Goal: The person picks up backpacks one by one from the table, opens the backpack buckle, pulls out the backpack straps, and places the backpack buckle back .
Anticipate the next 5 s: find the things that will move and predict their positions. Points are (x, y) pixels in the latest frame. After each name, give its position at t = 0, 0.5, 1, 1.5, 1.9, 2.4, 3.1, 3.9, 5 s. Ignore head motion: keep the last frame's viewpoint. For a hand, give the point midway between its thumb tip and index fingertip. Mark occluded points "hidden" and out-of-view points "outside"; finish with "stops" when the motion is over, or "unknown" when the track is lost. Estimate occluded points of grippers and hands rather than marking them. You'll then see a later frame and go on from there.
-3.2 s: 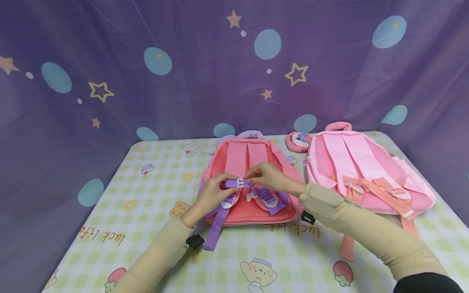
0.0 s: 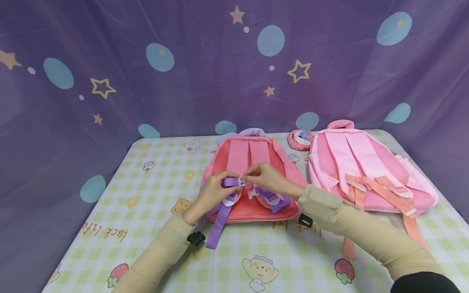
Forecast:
purple chest strap: (232, 182) (233, 183) (234, 184) (238, 184) (239, 184) (239, 186) stops
left hand: (235, 182) (234, 182) (234, 183) (234, 185) (234, 188) (234, 192) (237, 200) (237, 188) (238, 185)
right hand: (237, 178) (238, 179) (239, 180) (242, 180) (242, 180) (242, 180) (244, 181) (245, 184) (245, 186)

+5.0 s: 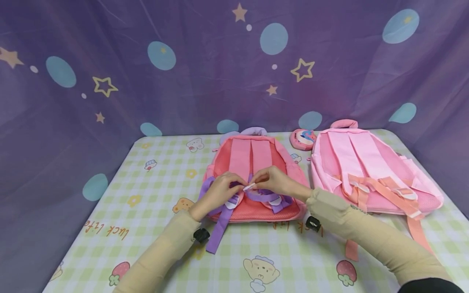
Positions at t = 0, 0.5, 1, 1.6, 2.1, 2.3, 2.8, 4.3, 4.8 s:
white plastic buckle: (249, 187) (251, 189) (255, 192) (256, 191) (256, 191) (256, 192) (259, 194) (261, 198) (262, 200)
right hand: (246, 186) (248, 188) (252, 190) (253, 189) (253, 190) (254, 190) (256, 192) (258, 196) (259, 198)

